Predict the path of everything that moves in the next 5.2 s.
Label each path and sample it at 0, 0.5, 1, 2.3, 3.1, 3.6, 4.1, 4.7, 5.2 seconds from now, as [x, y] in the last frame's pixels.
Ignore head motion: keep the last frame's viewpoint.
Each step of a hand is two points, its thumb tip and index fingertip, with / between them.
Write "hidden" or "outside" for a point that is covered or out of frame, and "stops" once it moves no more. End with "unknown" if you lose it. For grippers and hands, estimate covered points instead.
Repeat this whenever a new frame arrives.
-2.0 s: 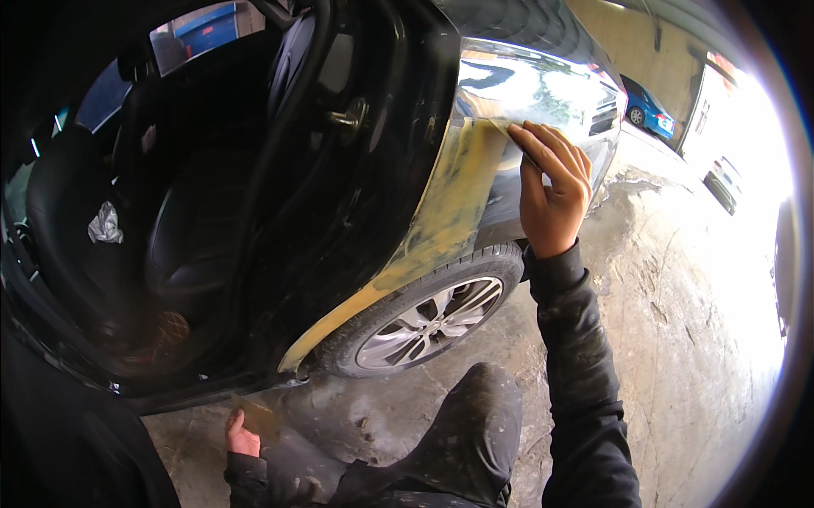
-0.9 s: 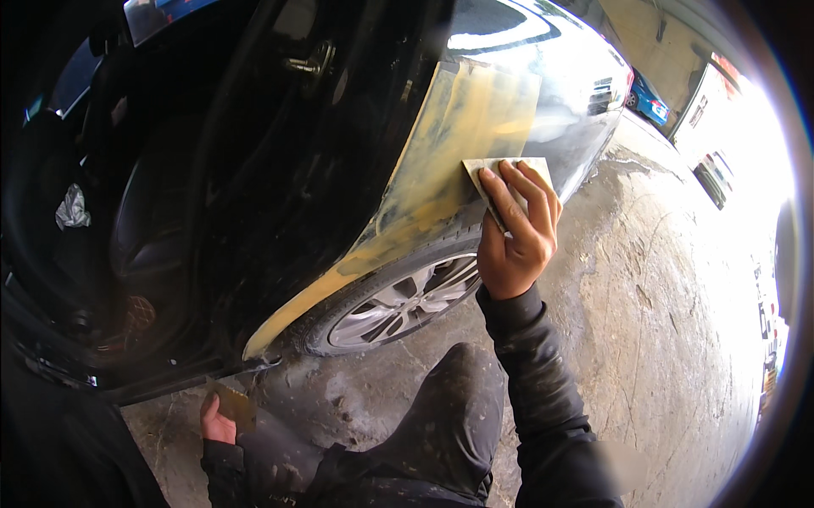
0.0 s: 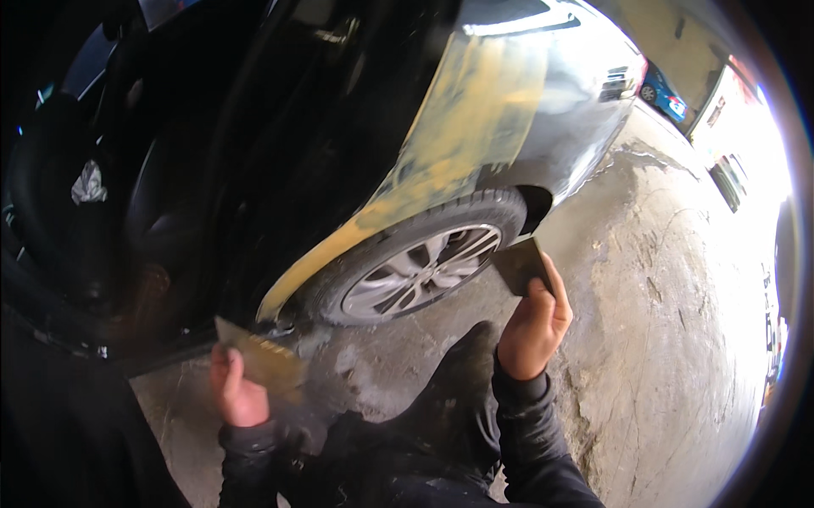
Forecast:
small metal putty spreader: [521, 267] [408, 374] [432, 341] [621, 158] [544, 29] [541, 61] [533, 115] [509, 196] [566, 40]
wide metal putty blade with yellow filler: [261, 359] [338, 369] [295, 366] [323, 329] [365, 375] [371, 360] [380, 364] [382, 370] [385, 367]
left hand: [231, 354]/[228, 335] [314, 361]/[306, 353] [264, 387]/[237, 357] [296, 338]/[285, 354] [361, 373]/[339, 375] [369, 354]/[344, 358] [382, 361]/[359, 361] [384, 368]/[362, 369] [391, 366]/[366, 365]
right hand: [533, 285]/[531, 250] [431, 410]/[404, 364] [453, 349]/[450, 323] [641, 170]/[640, 145] [545, 62]/[522, 15] [533, 98]/[507, 46] [531, 146]/[504, 108] [482, 226]/[462, 199] [585, 64]/[566, 31]

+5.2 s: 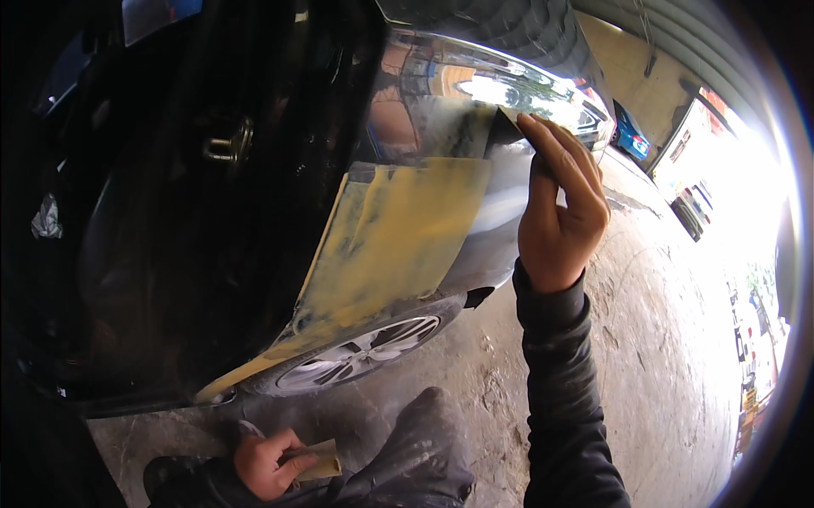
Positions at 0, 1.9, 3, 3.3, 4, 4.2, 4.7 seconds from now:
small metal putty spreader: [524, 133] [536, 253] [533, 203] [520, 237] [470, 299] [478, 315] [491, 401]
wide metal putty blade with yellow filler: [313, 461] [334, 465] [317, 461] [322, 462] [355, 433] [372, 415] [416, 418]
left hand: [318, 461]/[295, 457] [338, 465]/[318, 461] [318, 461]/[293, 458] [325, 461]/[299, 459] [337, 425]/[318, 427] [330, 406]/[324, 404] [389, 410]/[370, 416]
right hand: [545, 164]/[526, 123] [525, 276]/[521, 249] [535, 226]/[526, 188] [510, 267]/[504, 226] [456, 314]/[454, 285] [482, 330]/[481, 302] [518, 422]/[491, 377]

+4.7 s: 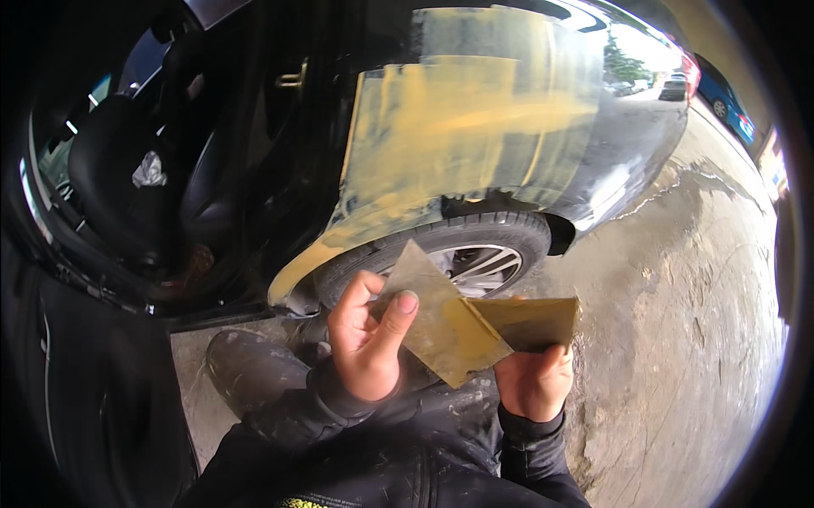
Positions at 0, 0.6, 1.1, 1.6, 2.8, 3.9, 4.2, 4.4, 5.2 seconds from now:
small metal putty spreader: [528, 324] [632, 238] [571, 85] [551, 234] [540, 102] [423, 321] [385, 319] [368, 314] [457, 90]
wide metal putty blade with yellow filler: [440, 315] [375, 334] [366, 361] [370, 359] [368, 362] [320, 311] [306, 321] [300, 333] [289, 305]
left hand: [413, 298]/[396, 303] [357, 305]/[343, 313] [351, 347]/[338, 349] [356, 344]/[341, 348] [357, 347]/[346, 350] [290, 329]/[277, 294] [290, 344]/[273, 304] [292, 355]/[264, 311] [248, 317]/[231, 291]
right hand: [552, 357]/[534, 298] [639, 242]/[647, 216] [585, 113]/[564, 75] [550, 242]/[544, 223] [550, 111]/[524, 73] [406, 344]/[395, 323] [359, 345]/[350, 323] [353, 343]/[334, 315] [486, 110]/[445, 69]

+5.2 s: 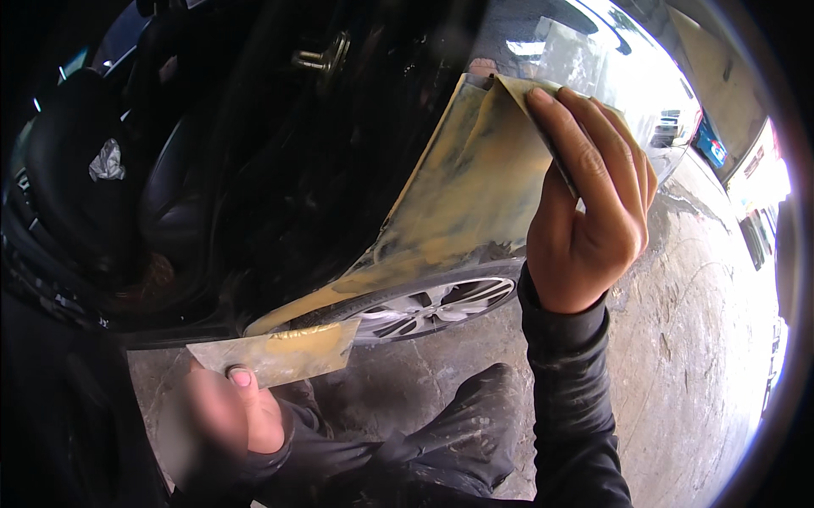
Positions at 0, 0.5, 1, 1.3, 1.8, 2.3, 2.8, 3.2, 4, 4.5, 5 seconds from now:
small metal putty spreader: [549, 127] [525, 176] [499, 269] [537, 162] [485, 162] [468, 270] [541, 134] [504, 159] [476, 325] [455, 378] [575, 313]
wide metal putty blade with yellow filler: [280, 354] [275, 356] [287, 355] [294, 355] [277, 363] [307, 368] [323, 387] [322, 386] [322, 368] [365, 373] [346, 375]
left hand: [231, 372]/[205, 336] [224, 369]/[210, 327] [242, 372]/[228, 329] [252, 368]/[245, 337] [236, 377]/[218, 329] [271, 383]/[258, 345] [293, 399]/[274, 384] [291, 395]/[268, 380] [281, 373]/[273, 335] [335, 365]/[326, 362] [300, 369]/[300, 343]
right hand: [573, 157]/[546, 100] [527, 205]/[511, 152] [468, 271]/[463, 242] [547, 197]/[523, 132] [505, 183]/[485, 131] [439, 287]/[421, 251] [560, 162]/[535, 110] [523, 186]/[502, 131] [452, 347]/[444, 312] [480, 402]/[456, 347] [596, 318]/[592, 292]

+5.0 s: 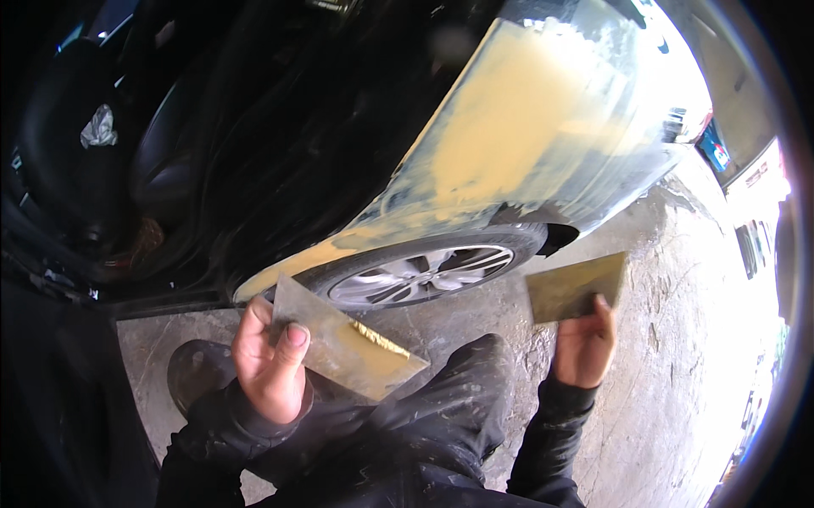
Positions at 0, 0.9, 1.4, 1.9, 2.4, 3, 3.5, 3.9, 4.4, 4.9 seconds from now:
small metal putty spreader: [577, 288] [596, 70] [532, 194] [465, 336] [569, 253] [550, 120] [474, 236] [434, 352] [470, 321] [489, 335]
wide metal putty blade with yellow filler: [343, 340] [341, 357] [345, 353] [350, 345] [324, 333] [324, 342] [328, 339] [352, 347] [368, 366] [404, 389]
left hand: [294, 333]/[295, 305] [307, 353]/[300, 335] [310, 356]/[304, 343] [303, 344]/[300, 327] [270, 327]/[272, 306] [278, 337]/[274, 324] [277, 335]/[275, 321] [301, 340]/[297, 324] [329, 335]/[326, 321] [402, 340]/[406, 347]
right hand: [599, 296]/[595, 270] [623, 108]/[596, 43] [518, 221]/[515, 172] [473, 366]/[455, 339] [558, 296]/[555, 249] [541, 163]/[524, 90] [437, 271]/[417, 220] [456, 380]/[440, 349] [480, 340]/[466, 310] [517, 344]/[510, 316]

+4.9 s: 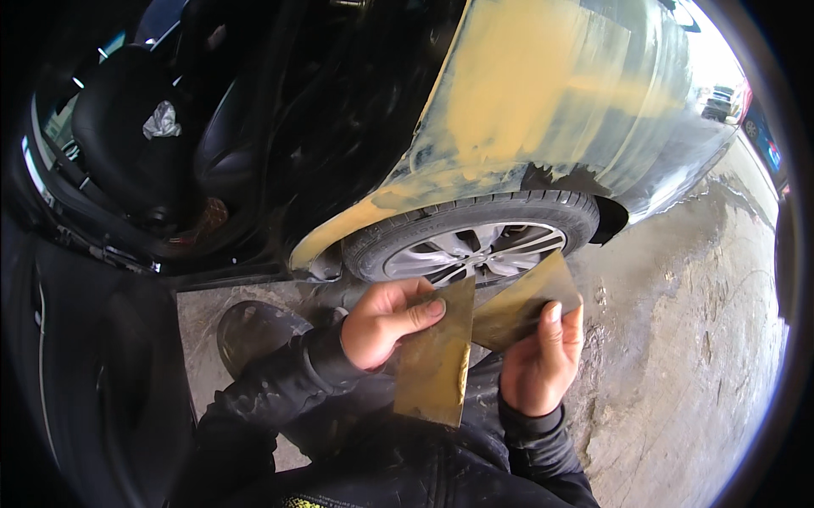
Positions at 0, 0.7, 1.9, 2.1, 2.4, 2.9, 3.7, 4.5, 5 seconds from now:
small metal putty spreader: [524, 305] [576, 295] [526, 307] [597, 314] [639, 305] [627, 269] [707, 129] [683, 119] [669, 155]
wide metal putty blade with yellow filler: [436, 353] [513, 408] [462, 291] [517, 265] [569, 254] [562, 240] [419, 349] [370, 359] [363, 355]
left hand: [438, 303]/[443, 312] [527, 367]/[518, 372] [418, 286]/[407, 258] [477, 272]/[461, 238] [538, 256]/[505, 235] [563, 255]/[526, 204] [405, 317]/[402, 321] [353, 330]/[354, 326] [346, 330]/[347, 326]
right hand: [552, 315]/[547, 287] [579, 269]/[542, 224] [549, 297]/[549, 286] [601, 324]/[611, 310] [605, 319]/[619, 300] [585, 297]/[603, 263] [690, 135]/[695, 98] [683, 143]/[682, 105] [660, 176]/[663, 137]

